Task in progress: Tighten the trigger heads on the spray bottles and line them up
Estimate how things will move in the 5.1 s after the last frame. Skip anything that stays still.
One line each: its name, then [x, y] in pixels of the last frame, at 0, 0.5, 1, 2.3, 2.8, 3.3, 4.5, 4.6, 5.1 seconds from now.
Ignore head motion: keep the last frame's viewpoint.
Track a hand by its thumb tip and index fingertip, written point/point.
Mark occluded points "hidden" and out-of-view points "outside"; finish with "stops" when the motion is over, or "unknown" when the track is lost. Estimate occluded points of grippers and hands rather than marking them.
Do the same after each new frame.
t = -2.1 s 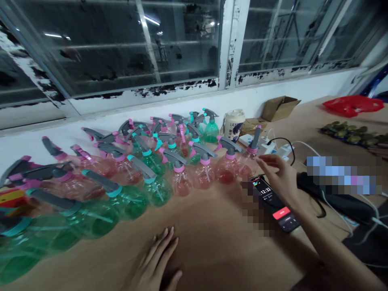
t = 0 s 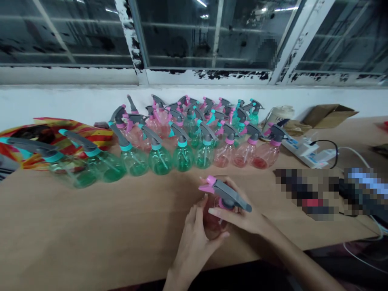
pink spray bottle: [216, 215] [221, 210] [224, 204] [223, 201] [223, 201] [223, 201] [224, 201] [224, 201] [221, 200]
left hand: [221, 231]/[208, 196] [213, 235]/[200, 197] [202, 226]/[196, 200] [200, 219]/[196, 199] stops
right hand: [213, 210]/[210, 184] [219, 201]/[210, 183] [220, 193]/[216, 188] [217, 193]/[211, 179] [216, 193]/[213, 189] [217, 195]/[212, 178] [218, 195]/[213, 178] [217, 195]/[213, 177] [214, 192]/[208, 177]

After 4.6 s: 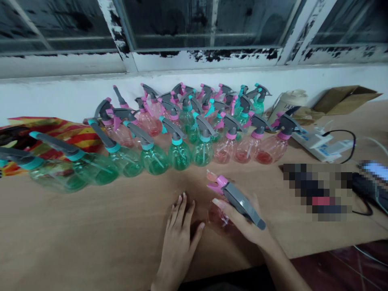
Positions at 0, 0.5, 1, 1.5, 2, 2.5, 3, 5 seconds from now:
pink spray bottle: [224, 212] [219, 212] [219, 212] [220, 212] [219, 211] [219, 213] [220, 215] [314, 141]
left hand: [198, 222]/[195, 201] [199, 222]/[194, 201] [199, 222]/[194, 201] [199, 222]/[195, 201] [199, 222]/[195, 201] [199, 222]/[195, 202] [203, 229]/[196, 202] [216, 219]/[216, 199]
right hand: [216, 203]/[210, 182] [211, 201]/[205, 183] [211, 200]/[209, 196] [213, 204]/[209, 183] [212, 201]/[206, 183] [211, 199]/[209, 196] [213, 205]/[209, 185] [305, 141]/[311, 135]

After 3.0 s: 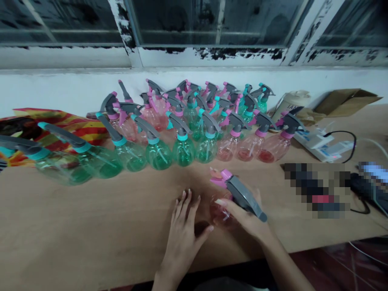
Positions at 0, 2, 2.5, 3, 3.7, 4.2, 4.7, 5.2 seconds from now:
pink spray bottle: [226, 207] [316, 139] [293, 150] stops
green spray bottle: [64, 167] [64, 167] [64, 167] [64, 167] [58, 177] [31, 210] [175, 212] [208, 202]
left hand: [206, 223]/[200, 196] [219, 213]/[220, 194] [158, 236]/[159, 210] [65, 208]/[69, 207] [80, 177]/[55, 172] [68, 204]/[34, 204] [188, 219]/[166, 195] [224, 219]/[201, 185]
right hand: [218, 198]/[214, 179] [307, 140]/[313, 134] unknown

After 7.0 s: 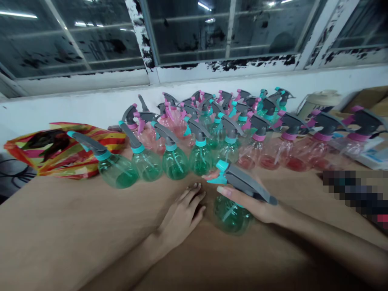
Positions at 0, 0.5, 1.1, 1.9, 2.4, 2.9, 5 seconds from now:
left hand: [202, 206]/[206, 197] [203, 207]/[206, 195] [203, 207]/[206, 195] [203, 207]/[206, 195] [203, 207]/[205, 195] [209, 217]/[207, 194] [210, 217]/[207, 193]
right hand: [219, 191]/[210, 182] [218, 193]/[205, 172] [219, 192]/[209, 183] [219, 191]/[207, 170] [220, 192]/[208, 176] [221, 189]/[222, 192] [222, 189]/[222, 188]

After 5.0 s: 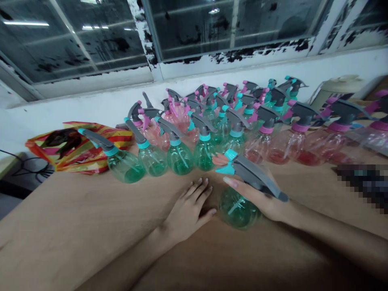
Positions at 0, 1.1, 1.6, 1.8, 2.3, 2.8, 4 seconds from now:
green spray bottle: [239, 205] [243, 205] [243, 202] [243, 202] [244, 203] [188, 233] [86, 185]
left hand: [215, 211]/[212, 188] [215, 211]/[213, 189] [215, 211]/[211, 188] [216, 212]/[211, 189] [224, 228]/[214, 186] [203, 237]/[190, 203] [95, 185]/[85, 167]
right hand: [226, 182]/[226, 181] [227, 180]/[227, 183] [227, 182]/[229, 177] [226, 182]/[231, 179] [223, 187]/[219, 169] [158, 220]/[169, 191] [104, 172]/[118, 148]

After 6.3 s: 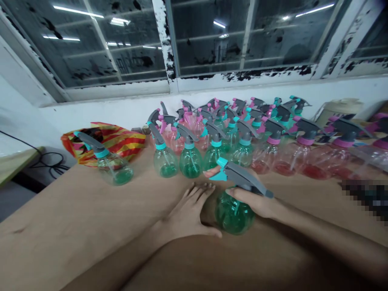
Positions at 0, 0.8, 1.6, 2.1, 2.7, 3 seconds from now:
left hand: [225, 242]/[218, 189] [220, 233]/[214, 192] stops
right hand: [226, 190]/[208, 174] [224, 181]/[221, 185] [220, 184]/[212, 171] [220, 180]/[219, 184] [221, 185]/[216, 177] [221, 185]/[220, 185]

